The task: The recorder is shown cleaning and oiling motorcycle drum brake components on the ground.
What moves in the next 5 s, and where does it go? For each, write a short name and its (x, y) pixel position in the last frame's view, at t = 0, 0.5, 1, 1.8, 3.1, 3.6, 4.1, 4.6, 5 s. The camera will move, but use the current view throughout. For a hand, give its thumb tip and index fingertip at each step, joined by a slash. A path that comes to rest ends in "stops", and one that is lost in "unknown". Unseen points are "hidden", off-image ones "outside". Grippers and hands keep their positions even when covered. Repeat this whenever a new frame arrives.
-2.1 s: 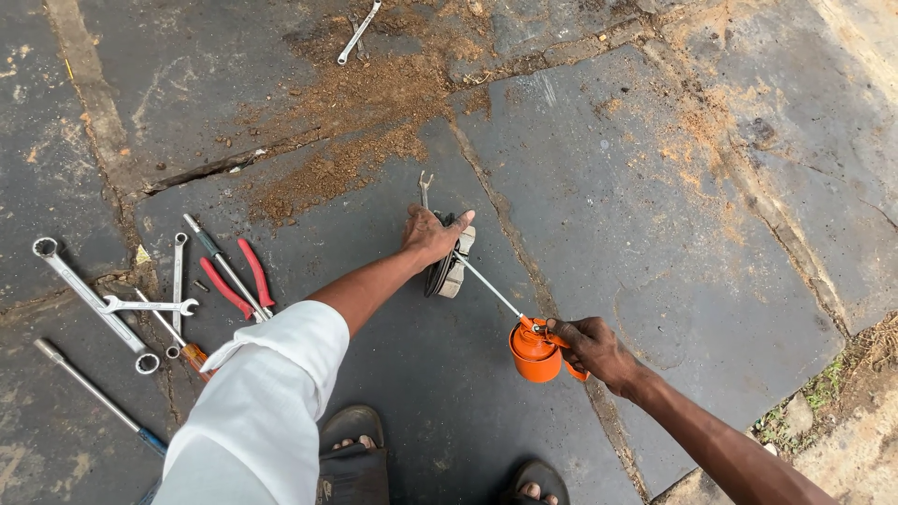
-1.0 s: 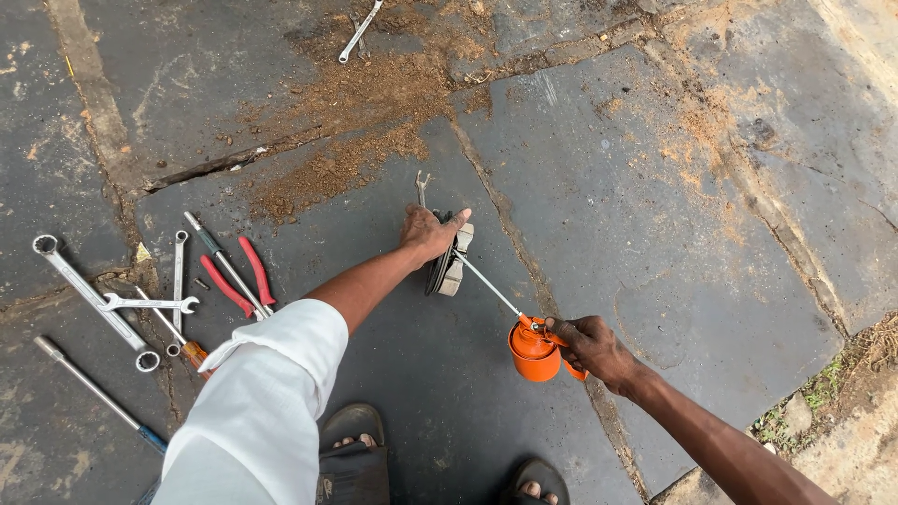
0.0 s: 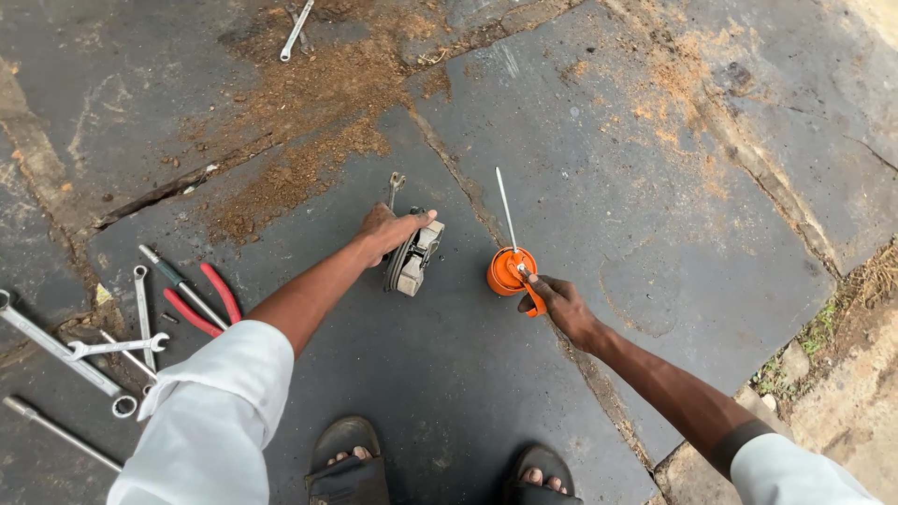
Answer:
drum brake plate with shoes and lever: (415, 255) (424, 245) (574, 223) (588, 214) (592, 215) (588, 217) (572, 206) (567, 213) (575, 190)
orange oil can: (512, 272) (649, 270) stops
left hand: (433, 217)/(395, 222) (426, 192)/(409, 219) (512, 174)/(535, 197) (528, 145)/(556, 182) (544, 156)/(570, 195) (517, 161)/(525, 203) (508, 155)/(524, 187) (489, 143)/(500, 175) (516, 156)/(527, 175)
right hand: (535, 274)/(523, 286) (571, 253)/(568, 248) (634, 202)/(587, 196) (659, 183)/(606, 179) (657, 188)/(615, 183) (646, 195)/(600, 190) (634, 186)/(588, 182) (620, 193)/(572, 191) (643, 185)/(583, 197)

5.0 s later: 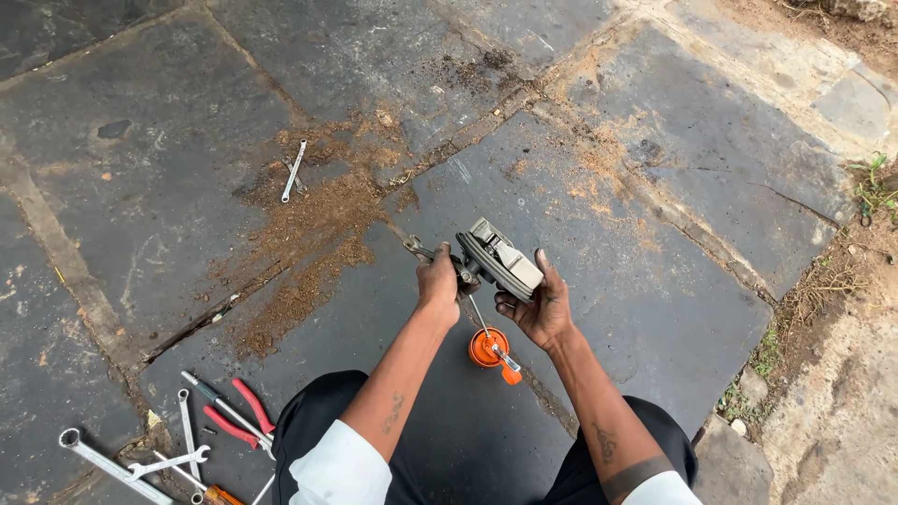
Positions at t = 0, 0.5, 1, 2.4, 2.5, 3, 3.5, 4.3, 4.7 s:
drum brake plate with shoes and lever: (495, 261) (517, 257) (516, 277) (529, 290) (523, 278) (501, 254) (497, 255) (477, 272) (478, 266)
left hand: (443, 238)/(456, 252) (475, 233)/(466, 270) (481, 298)/(480, 268) (518, 348)/(522, 274) (508, 331)/(517, 269) (488, 305)/(487, 245) (479, 283)/(487, 269) (481, 244)/(492, 269) (488, 255)/(477, 258)
right hand: (545, 251)/(503, 266) (567, 263)/(503, 276) (555, 257)/(537, 285) (580, 250)/(541, 260) (593, 249)/(540, 251) (495, 312)/(492, 296) (501, 300)/(506, 285) (510, 311)/(496, 283) (513, 308)/(500, 288)

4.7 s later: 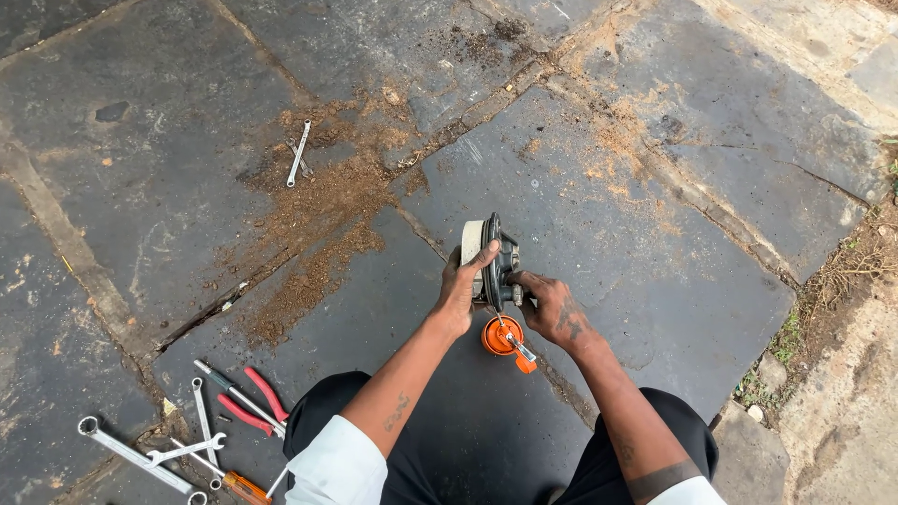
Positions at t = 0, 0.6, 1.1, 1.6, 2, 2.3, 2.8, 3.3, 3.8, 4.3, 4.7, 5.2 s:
drum brake plate with shoes and lever: (487, 262) (471, 263) (412, 233) (369, 234) (351, 238) (348, 237) (349, 235) (351, 236) (354, 235) (357, 237) (361, 236) (367, 239)
orange oil can: (502, 335) (502, 335) (494, 338) (489, 346) (450, 335) (433, 354) (427, 356) (420, 363) (421, 365) (421, 368) (426, 364) (428, 361)
left hand: (496, 251)/(486, 253) (501, 263)/(455, 245) (441, 227)/(388, 223) (396, 221)/(339, 232) (381, 226)/(316, 240) (381, 227)/(314, 238) (382, 228)/(316, 233) (379, 228)/(320, 236) (385, 229)/(323, 236) (387, 227)/(327, 234) (388, 228)/(328, 235) (394, 229)/(336, 236)
right hand: (524, 304)/(510, 284) (496, 305)/(498, 291) (504, 350)/(521, 336) (496, 352)/(508, 358) (493, 324)/(481, 345) (465, 348)/(454, 368) (451, 351)/(442, 369) (442, 352)/(434, 374) (446, 354)/(437, 374) (446, 356)/(440, 379) (447, 354)/(439, 379) (455, 360)/(446, 380)

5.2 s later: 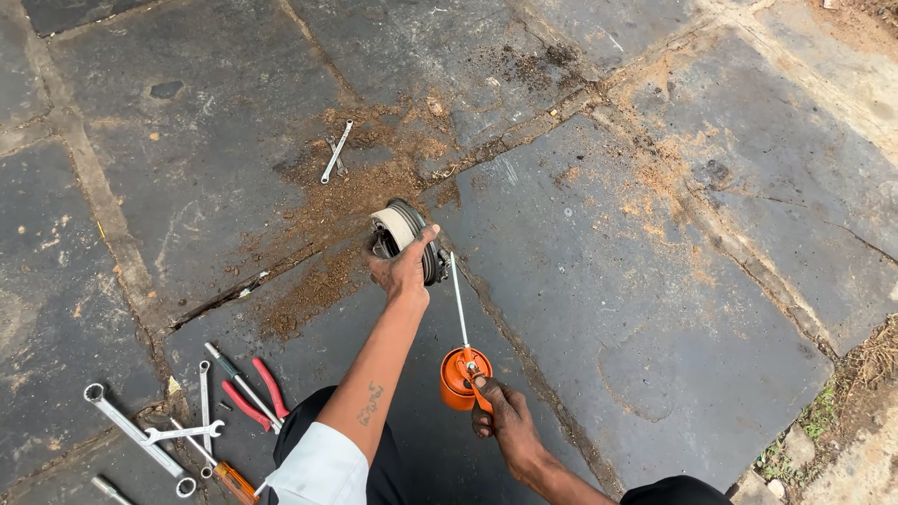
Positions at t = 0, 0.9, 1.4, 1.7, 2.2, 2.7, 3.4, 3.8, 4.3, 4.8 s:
drum brake plate with shoes and lever: (406, 241) (420, 250) (446, 259) (487, 265) (505, 263) (501, 279) (547, 278) (540, 276) (545, 280) (535, 267)
orange oil can: (466, 379) (486, 357) (504, 353) stops
left hand: (434, 234)/(375, 235) (441, 234)/(395, 241) (469, 249)/(421, 246) (502, 258)/(461, 242) (522, 260)/(495, 235) (512, 271)/(507, 258) (547, 333)/(545, 269) (549, 335)/(539, 269) (547, 339)/(545, 259) (526, 309)/(526, 256)
right hand: (481, 376)/(469, 395) (493, 367)/(482, 368) (518, 344)/(534, 327) (528, 321)/(528, 298) (539, 306)/(546, 290) (506, 332)/(518, 316) (556, 299)/(543, 294) (569, 284)/(548, 295) (585, 279)/(556, 297) (551, 322)/(546, 321)

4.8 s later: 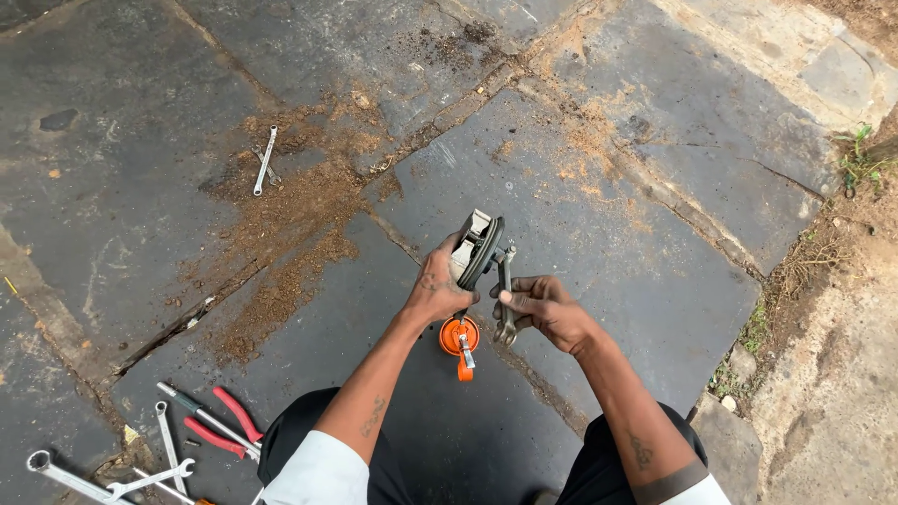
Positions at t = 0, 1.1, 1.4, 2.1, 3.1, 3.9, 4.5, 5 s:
drum brake plate with shoes and lever: (478, 251) (487, 257) (487, 255) (492, 264) (472, 242) (477, 239) stops
left hand: (475, 294)/(468, 241) (480, 297)/(483, 251) (480, 300)/(484, 257) (481, 305)/(485, 259) (480, 282)/(466, 235) (478, 282)/(477, 231) (487, 285)/(478, 227) (485, 285)/(466, 224)
right hand: (500, 302)/(495, 302) (522, 273)/(522, 250) (535, 255)/(531, 240) (550, 248)/(556, 238) (508, 293)/(496, 285) (487, 309)/(484, 294) (500, 284)/(507, 271) (499, 315)/(493, 299)

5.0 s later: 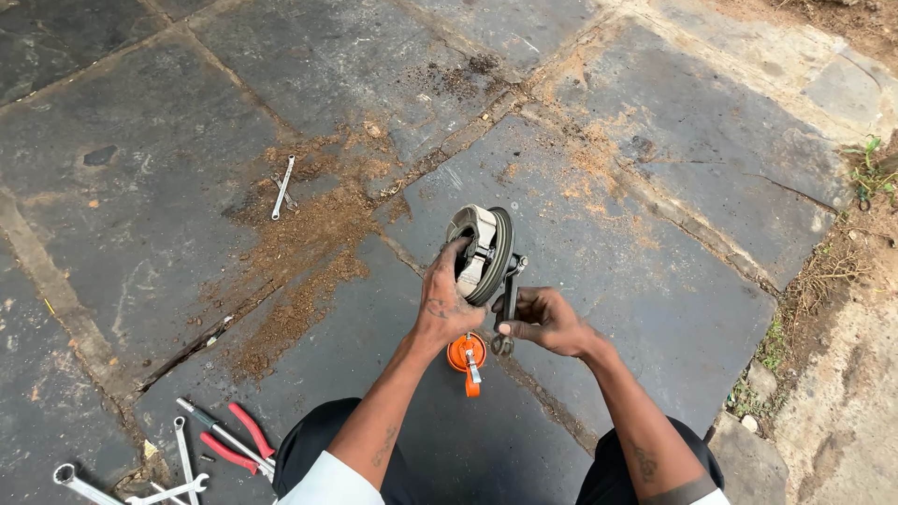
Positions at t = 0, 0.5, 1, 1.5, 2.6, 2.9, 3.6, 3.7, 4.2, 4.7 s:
drum brake plate with shoes and lever: (481, 255) (469, 253) (475, 258) (475, 258) (500, 270) (519, 255) (507, 261) (485, 258) (422, 247) (388, 254)
orange oil can: (466, 352) (466, 352) (466, 352) (466, 352) (466, 352) (466, 352) (466, 352) (466, 352) (450, 358) (450, 374)
left hand: (487, 298)/(466, 239) (483, 295)/(459, 239) (482, 298)/(465, 242) (481, 300)/(464, 245) (497, 331)/(483, 249) (451, 244)/(465, 245) (449, 258)/(469, 298) (439, 255)/(442, 295) (391, 247)/(418, 278) (373, 255)/(408, 279)
right hand: (502, 327)/(496, 312) (496, 329)/(489, 312) (491, 340)/(497, 317) (499, 339)/(498, 319) (549, 251)/(535, 289) (580, 247)/(538, 264) (534, 272)/(514, 273) (506, 293)/(499, 300) (451, 378)/(475, 335) (453, 339)/(471, 310)

